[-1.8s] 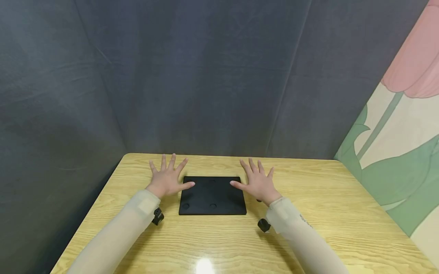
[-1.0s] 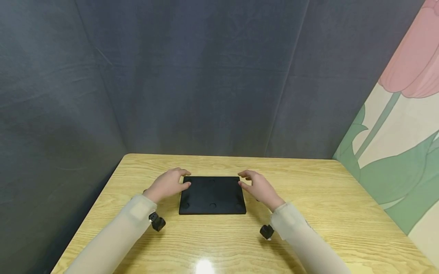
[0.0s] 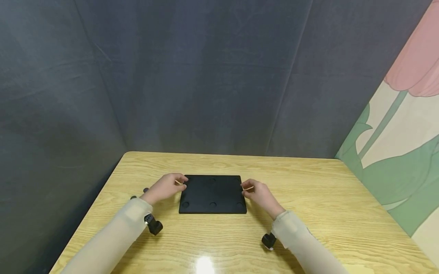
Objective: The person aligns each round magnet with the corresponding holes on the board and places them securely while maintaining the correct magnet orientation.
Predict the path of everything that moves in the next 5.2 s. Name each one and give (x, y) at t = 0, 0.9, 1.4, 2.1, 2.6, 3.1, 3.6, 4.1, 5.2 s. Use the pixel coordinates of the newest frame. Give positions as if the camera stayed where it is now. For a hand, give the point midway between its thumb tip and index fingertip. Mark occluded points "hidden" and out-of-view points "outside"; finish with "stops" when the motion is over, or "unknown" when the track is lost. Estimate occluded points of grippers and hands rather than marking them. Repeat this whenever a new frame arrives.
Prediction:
left hand: (192, 183) (190, 187) (189, 187) (190, 187) (188, 184) (182, 174) (171, 167) (161, 170) (160, 186)

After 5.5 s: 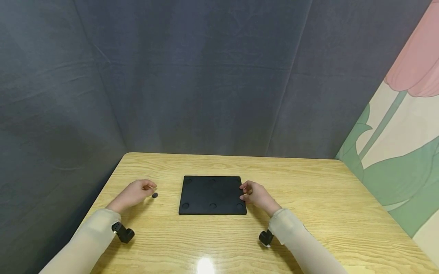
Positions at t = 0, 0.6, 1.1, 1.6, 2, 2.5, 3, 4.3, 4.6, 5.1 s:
round dark magnet: (155, 196) (155, 195) (155, 195) (155, 195) (154, 195) (155, 195) (155, 195) (161, 185) (167, 181) (176, 183)
left hand: (160, 189) (159, 195) (158, 197) (159, 198) (159, 197) (159, 197) (159, 198) (166, 188) (172, 184) (181, 184)

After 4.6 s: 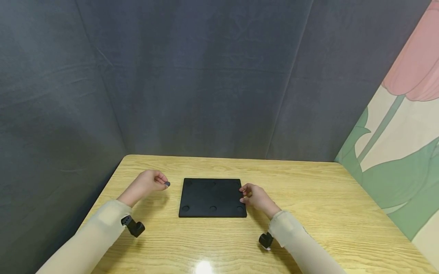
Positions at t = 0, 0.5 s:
round dark magnet: (167, 183) (177, 185)
left hand: (172, 186) (181, 186)

